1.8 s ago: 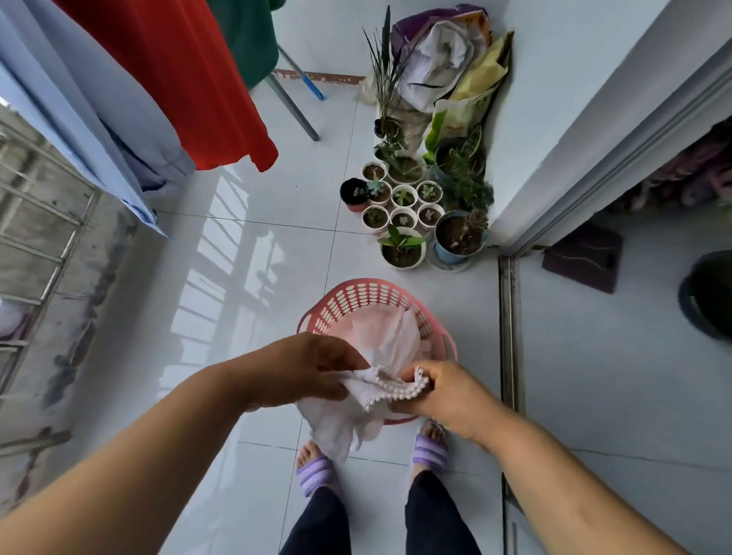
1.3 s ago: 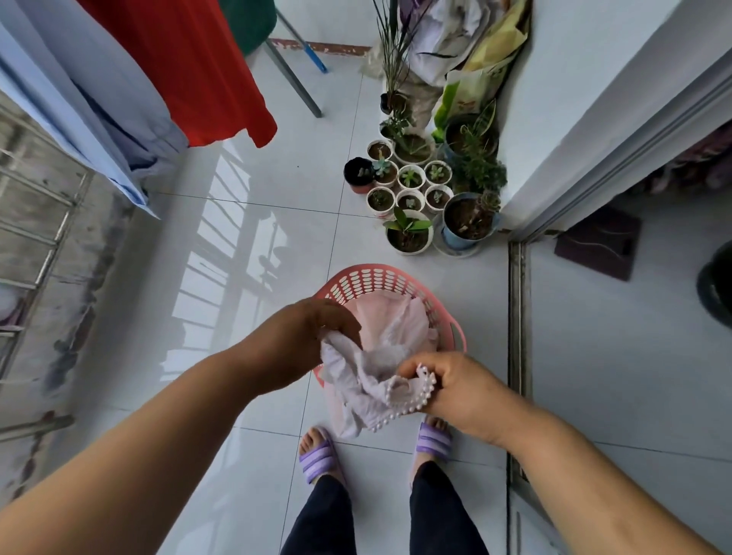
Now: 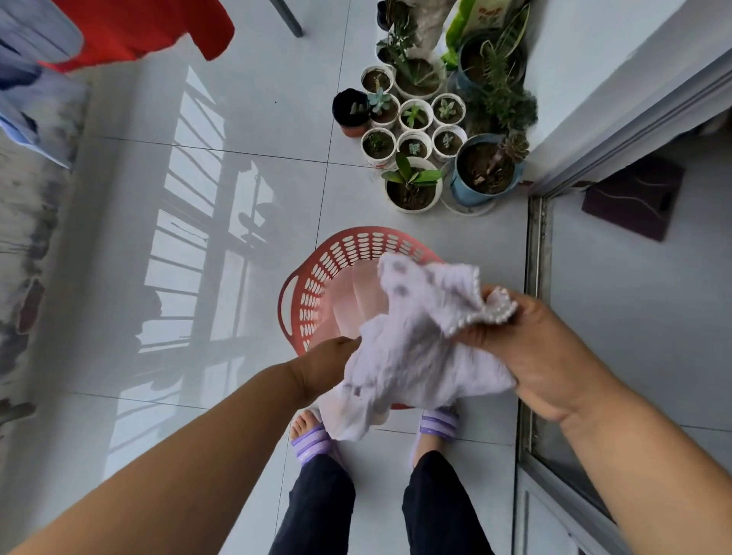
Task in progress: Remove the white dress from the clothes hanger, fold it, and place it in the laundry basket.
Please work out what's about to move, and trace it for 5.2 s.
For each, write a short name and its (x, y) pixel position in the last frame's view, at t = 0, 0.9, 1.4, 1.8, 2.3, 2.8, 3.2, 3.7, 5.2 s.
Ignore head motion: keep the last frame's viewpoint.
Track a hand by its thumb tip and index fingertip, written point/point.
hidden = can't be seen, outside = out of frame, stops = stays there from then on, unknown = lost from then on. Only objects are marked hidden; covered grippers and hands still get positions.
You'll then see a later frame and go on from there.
white and pink dress: (406, 343) (375, 345) (381, 337) (388, 330) (403, 272) (391, 317) (393, 351) (387, 324) (380, 327)
left hand: (381, 351)/(383, 353) (365, 348)/(350, 337) (375, 416)/(382, 338) (369, 355)/(372, 328) (378, 248)/(377, 231) (371, 348)/(378, 325) (371, 389)/(371, 369) (371, 288)/(357, 283) (346, 337)/(346, 297)
right hand: (437, 341)/(431, 303) (379, 332)/(381, 312) (403, 374)/(390, 380) (414, 353)/(417, 309) (431, 252)/(431, 231) (427, 343)/(417, 327) (425, 392)/(419, 374) (412, 303)/(417, 302) (411, 342)/(408, 314)

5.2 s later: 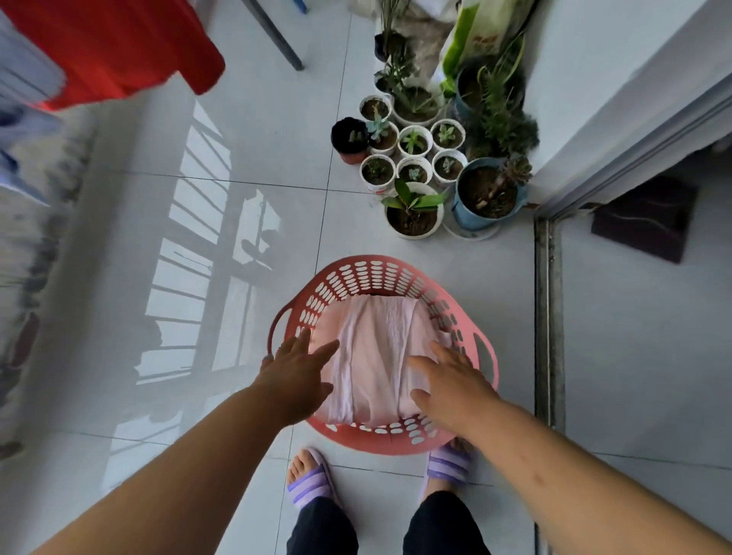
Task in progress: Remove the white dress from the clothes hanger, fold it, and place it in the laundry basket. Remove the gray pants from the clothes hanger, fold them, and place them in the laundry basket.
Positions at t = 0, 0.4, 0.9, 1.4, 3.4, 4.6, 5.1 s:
light blue-gray pants: (23, 97) (23, 97) (23, 97) (23, 97) outside outside hidden
left hand: (338, 378)/(339, 333) (323, 391)/(319, 341) (285, 442)/(273, 385) unknown
right hand: (411, 384)/(407, 350) (455, 392)/(447, 363) (520, 411)/(513, 419) (642, 308)/(621, 361) unknown

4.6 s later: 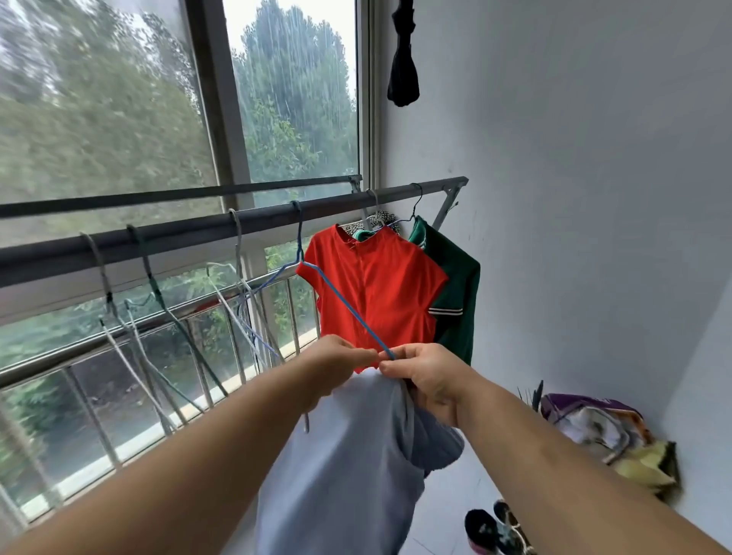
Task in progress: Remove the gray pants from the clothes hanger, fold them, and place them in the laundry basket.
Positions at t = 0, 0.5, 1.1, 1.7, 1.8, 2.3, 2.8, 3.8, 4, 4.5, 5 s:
light blue-gray pants: (349, 458) (416, 437) (380, 371) (332, 373) (342, 372) (435, 424) (510, 447) (485, 380) (478, 371) (474, 380) (546, 387)
blue wire hanger: (309, 320) (333, 313) (332, 291) (392, 282) (392, 282) (363, 274) stops
left hand: (379, 350)/(366, 366) (442, 361)/(432, 361) (338, 320)/(348, 309) (307, 314)/(329, 307) (318, 315)/(340, 308) (411, 353)/(430, 340) (479, 379)/(490, 374) (444, 228)/(446, 243) (423, 197)/(429, 215) (422, 208)/(424, 230) (525, 238)/(520, 263)
right hand: (381, 370)/(376, 366) (404, 340)/(400, 346) (447, 299)/(440, 311) (438, 306)/(431, 308) (433, 315)/(448, 300) (511, 383)/(469, 407) (579, 434)/(574, 460) (585, 352)/(582, 337) (597, 322)/(595, 328) (612, 298)/(594, 316) (575, 238)/(575, 246)

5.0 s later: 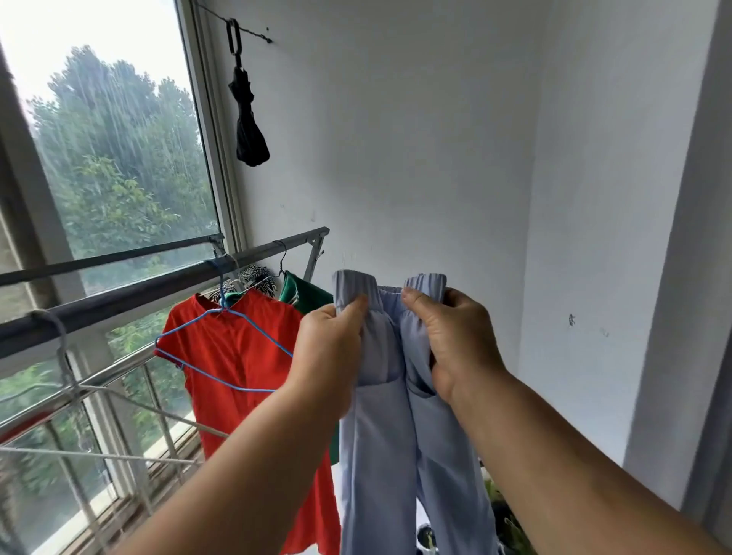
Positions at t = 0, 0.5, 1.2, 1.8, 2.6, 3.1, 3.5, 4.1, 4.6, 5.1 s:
light blue-gray pants: (406, 423) (412, 431) (397, 434) (405, 444) (422, 467) (436, 483) (438, 520) outside outside outside
left hand: (365, 296)/(365, 317) (421, 303)/(404, 325) (356, 329)/(363, 329) (375, 348)/(380, 331) (379, 357)/(391, 334) (379, 368)/(388, 349) (384, 376)/(393, 355) (410, 430)/(420, 411) (435, 487)/(447, 461) outside
right hand: (401, 290)/(403, 295) (406, 316)/(380, 301) (418, 337)/(417, 321) (403, 357)/(412, 333) (450, 375)/(441, 362) (449, 376)/(446, 359) (465, 384)/(462, 364) (500, 460)/(499, 427) (547, 535)/(537, 488) outside

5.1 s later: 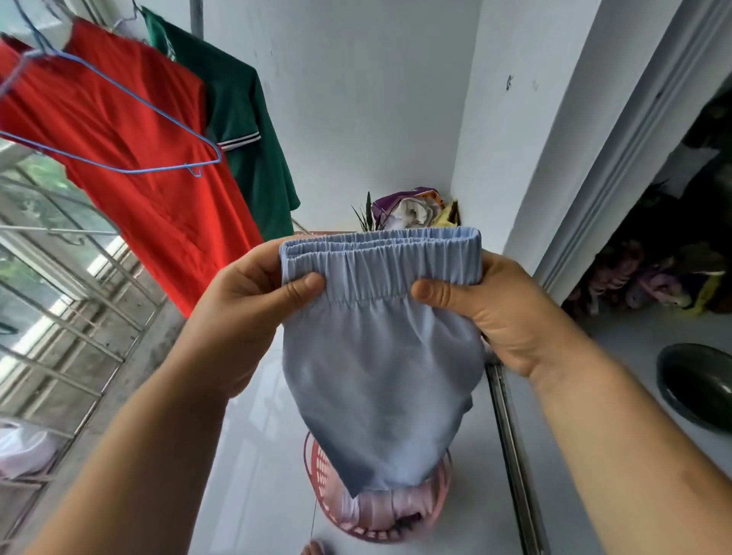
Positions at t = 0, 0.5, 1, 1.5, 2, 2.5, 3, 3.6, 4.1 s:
light blue-gray pants: (383, 355) (362, 432) (349, 491) (376, 450) (380, 441) (350, 483) (351, 489) (350, 448) (341, 460)
left hand: (328, 286)/(335, 255) (323, 397)/(331, 374) (319, 477)/(330, 463) (330, 485)/(336, 456) (314, 463)/(312, 456) (302, 518)/(314, 514) (299, 514)/(315, 503) (296, 439)/(300, 437) (284, 429)/(295, 423)
right hand: (420, 291)/(414, 257) (394, 427)/(386, 390) (369, 515)/(364, 483) (396, 441)/(386, 421) (404, 450)/(391, 423) (379, 512)/(373, 488) (383, 511)/(370, 480) (412, 402)/(407, 393) (385, 419)/(381, 421)

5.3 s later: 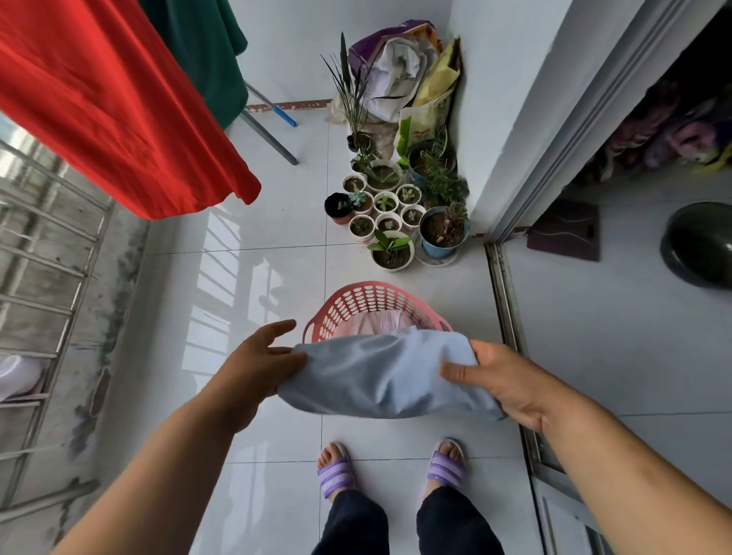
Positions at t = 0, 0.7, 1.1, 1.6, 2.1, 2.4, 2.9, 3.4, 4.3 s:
light blue-gray pants: (383, 373) (380, 361) (389, 379) (367, 386) (374, 364) (384, 361) (372, 412) (377, 411) (377, 420)
left hand: (315, 357)/(299, 324) (296, 344)/(297, 330) (299, 356)/(299, 337) (275, 362)/(279, 347) (287, 348)/(281, 326) (286, 366)/(284, 348) (291, 421)/(285, 405) (297, 414)/(293, 395) (277, 415)/(288, 406)
right hand: (435, 368)/(428, 355) (458, 344)/(434, 342) (457, 351)/(448, 352) (439, 394)/(444, 399) (447, 327)/(433, 323) (470, 329)/(459, 339) (460, 439)/(452, 432) (461, 419)/(448, 420) (482, 421)/(463, 417)

